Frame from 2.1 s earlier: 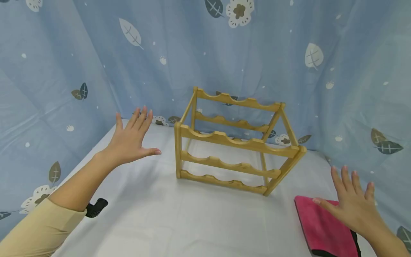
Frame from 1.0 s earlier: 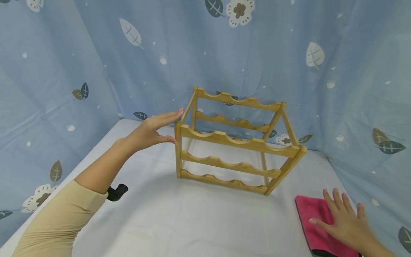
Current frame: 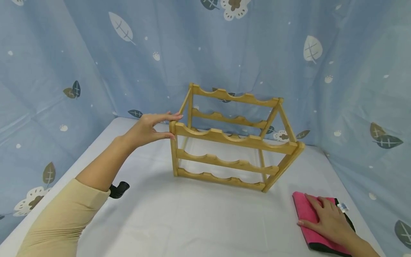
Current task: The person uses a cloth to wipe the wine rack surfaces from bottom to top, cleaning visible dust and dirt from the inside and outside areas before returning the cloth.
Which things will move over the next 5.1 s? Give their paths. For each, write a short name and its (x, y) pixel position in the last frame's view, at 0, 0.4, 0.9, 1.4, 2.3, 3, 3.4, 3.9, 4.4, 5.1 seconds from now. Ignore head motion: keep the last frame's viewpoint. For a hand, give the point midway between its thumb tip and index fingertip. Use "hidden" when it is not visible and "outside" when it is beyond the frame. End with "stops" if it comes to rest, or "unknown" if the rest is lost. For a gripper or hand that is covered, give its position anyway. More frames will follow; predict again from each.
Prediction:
pink cloth with black trim: (320, 222) (321, 224) (316, 227) (301, 223) (271, 207) (231, 187) (203, 169) (182, 157) (181, 165) (181, 175)
right hand: (304, 210) (307, 214) (307, 213) (289, 207) (261, 193) (221, 173) (191, 152) (170, 139) (171, 147) (173, 159)

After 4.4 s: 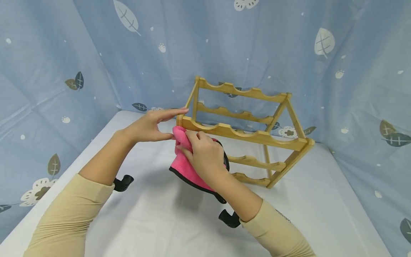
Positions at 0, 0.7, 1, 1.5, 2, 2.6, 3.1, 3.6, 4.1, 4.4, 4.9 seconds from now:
pink cloth with black trim: (190, 161) (189, 171) (188, 174) (188, 188) (190, 191) (207, 194) (231, 191) (259, 191) (294, 186) (312, 184) (314, 180)
right hand: (179, 142) (180, 154) (178, 160) (177, 172) (177, 175) (191, 178) (216, 172) (250, 171) (293, 166) (317, 163) (318, 159)

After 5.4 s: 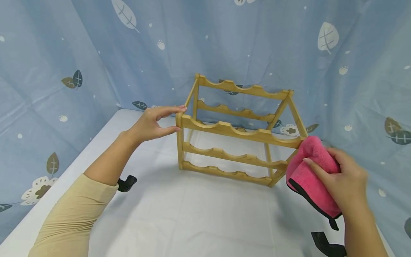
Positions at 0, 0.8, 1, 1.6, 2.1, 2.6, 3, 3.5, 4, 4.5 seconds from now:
pink cloth with black trim: (314, 177) (304, 189) (306, 194) (297, 203) (291, 206) (289, 208) (290, 210) (289, 210) (281, 206) (257, 191)
right hand: (316, 156) (301, 170) (298, 173) (285, 184) (278, 189) (276, 192) (277, 195) (276, 194) (268, 191) (249, 177)

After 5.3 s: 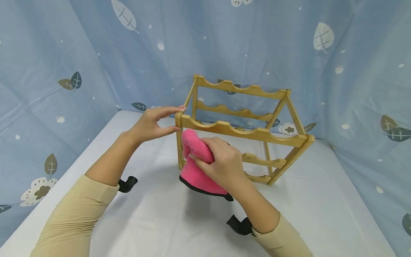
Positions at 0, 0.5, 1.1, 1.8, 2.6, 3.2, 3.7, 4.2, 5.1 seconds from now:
pink cloth with black trim: (200, 166) (187, 152) (191, 151) (206, 154) (222, 156) (240, 159) (252, 162) (267, 164) (287, 172)
right hand: (194, 150) (182, 134) (192, 133) (209, 136) (229, 138) (247, 141) (263, 144) (281, 147) (306, 152)

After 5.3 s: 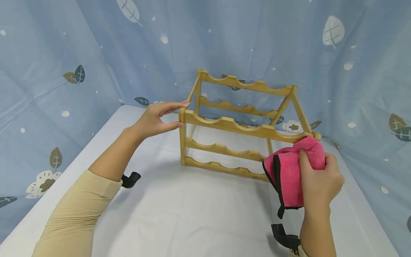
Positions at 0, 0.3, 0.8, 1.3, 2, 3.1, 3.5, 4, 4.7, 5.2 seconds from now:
pink cloth with black trim: (292, 172) (291, 176) (265, 184) (231, 184) (194, 178) (206, 174) (217, 176) (232, 179) (259, 188) (279, 192)
right hand: (312, 153) (308, 158) (272, 164) (232, 166) (192, 161) (209, 156) (223, 158) (238, 162) (270, 169) (291, 175)

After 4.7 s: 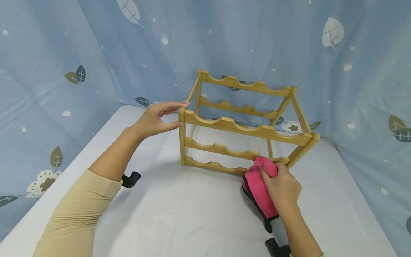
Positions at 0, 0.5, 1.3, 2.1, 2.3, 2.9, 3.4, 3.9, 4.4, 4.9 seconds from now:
pink cloth with black trim: (259, 188) (278, 192) (235, 205) (195, 186) (195, 184) (202, 185) (213, 187) (229, 189) (243, 194) (262, 197)
right hand: (269, 169) (291, 175) (224, 190) (186, 171) (188, 169) (199, 169) (211, 171) (227, 174) (241, 177) (264, 182)

